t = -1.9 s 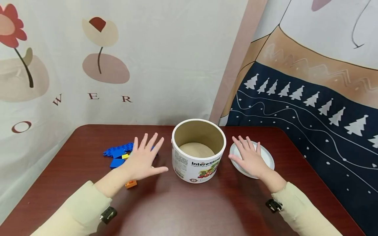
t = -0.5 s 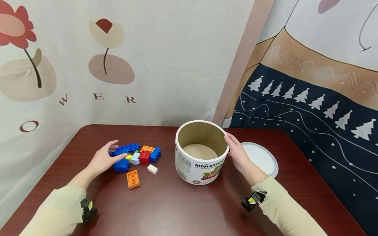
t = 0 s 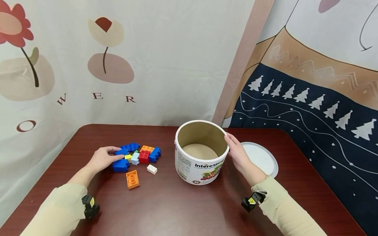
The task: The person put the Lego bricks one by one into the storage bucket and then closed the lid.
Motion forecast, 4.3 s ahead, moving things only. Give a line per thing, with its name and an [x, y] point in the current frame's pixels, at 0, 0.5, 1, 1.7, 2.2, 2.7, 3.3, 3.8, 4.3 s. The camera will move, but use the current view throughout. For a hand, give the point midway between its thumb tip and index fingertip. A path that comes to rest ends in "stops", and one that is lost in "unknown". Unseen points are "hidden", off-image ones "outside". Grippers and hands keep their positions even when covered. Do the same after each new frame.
blue Lego brick: [122, 153] [119, 152] [120, 144] [138, 133] [159, 130] [180, 129] [197, 134] [201, 137] [188, 152]
left hand: [117, 153] [112, 149] [113, 141] [131, 130] [152, 126] [174, 127] [191, 131] [195, 133] [162, 118]

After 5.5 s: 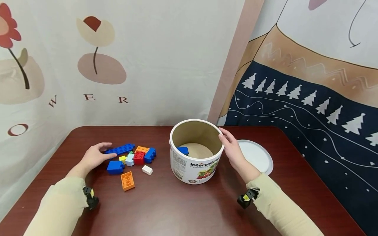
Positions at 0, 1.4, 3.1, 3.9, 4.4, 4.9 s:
long flat blue Lego plate: [119, 150] [119, 134] [173, 125] [182, 150] stops
left hand: [109, 149] [109, 137] [164, 126] [186, 134] [160, 129] [125, 138]

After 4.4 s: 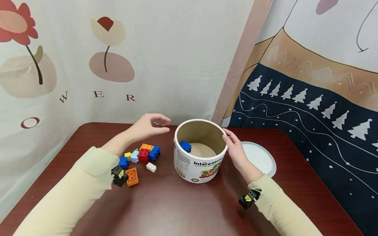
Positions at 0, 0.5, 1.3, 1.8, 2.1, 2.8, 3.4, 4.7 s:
blue Lego brick: [123, 163] [123, 163] [121, 163] [121, 163] [120, 163] [120, 154] [129, 132] [176, 121]
left hand: [164, 127] [131, 135] [117, 156] [117, 161] [117, 162] [116, 152] [125, 130] [173, 120]

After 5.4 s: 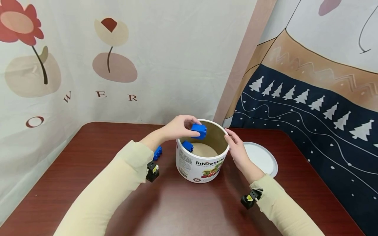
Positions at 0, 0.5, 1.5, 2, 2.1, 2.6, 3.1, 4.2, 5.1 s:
blue Lego brick: [199, 132] [201, 153] stops
small yellow Lego brick: [131, 156] [131, 156] [131, 156] [131, 156] [131, 156] [130, 155] [129, 153] [136, 134] [162, 124]
left hand: [195, 130] [193, 132] [137, 133] [127, 147] [126, 149] [127, 156] [126, 154] [132, 134] [158, 125]

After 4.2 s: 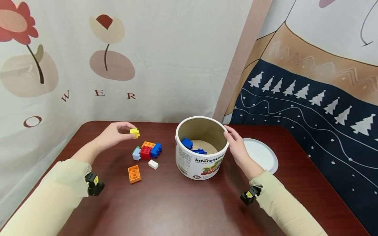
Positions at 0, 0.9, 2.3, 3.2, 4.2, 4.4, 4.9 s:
small yellow Lego brick: [135, 133] [160, 122] hidden hidden hidden hidden hidden
light blue Lego brick: [136, 154] [136, 154] [136, 154] [136, 154] [137, 154] [137, 155] [136, 146]
left hand: [131, 133] [156, 123] [174, 123] [132, 138] [133, 153] [133, 155] [131, 145]

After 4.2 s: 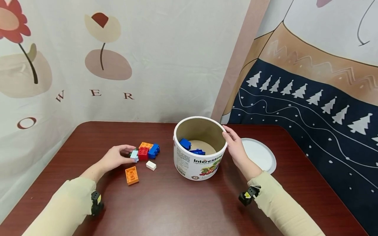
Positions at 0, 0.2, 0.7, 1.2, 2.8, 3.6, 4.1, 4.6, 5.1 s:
light blue Lego brick: [134, 155] [134, 156] [134, 147] [137, 137] [181, 125] hidden hidden hidden hidden
left hand: [130, 154] [131, 156] [128, 146] [131, 135] [177, 124] [185, 125] [150, 121] [127, 139] [128, 150]

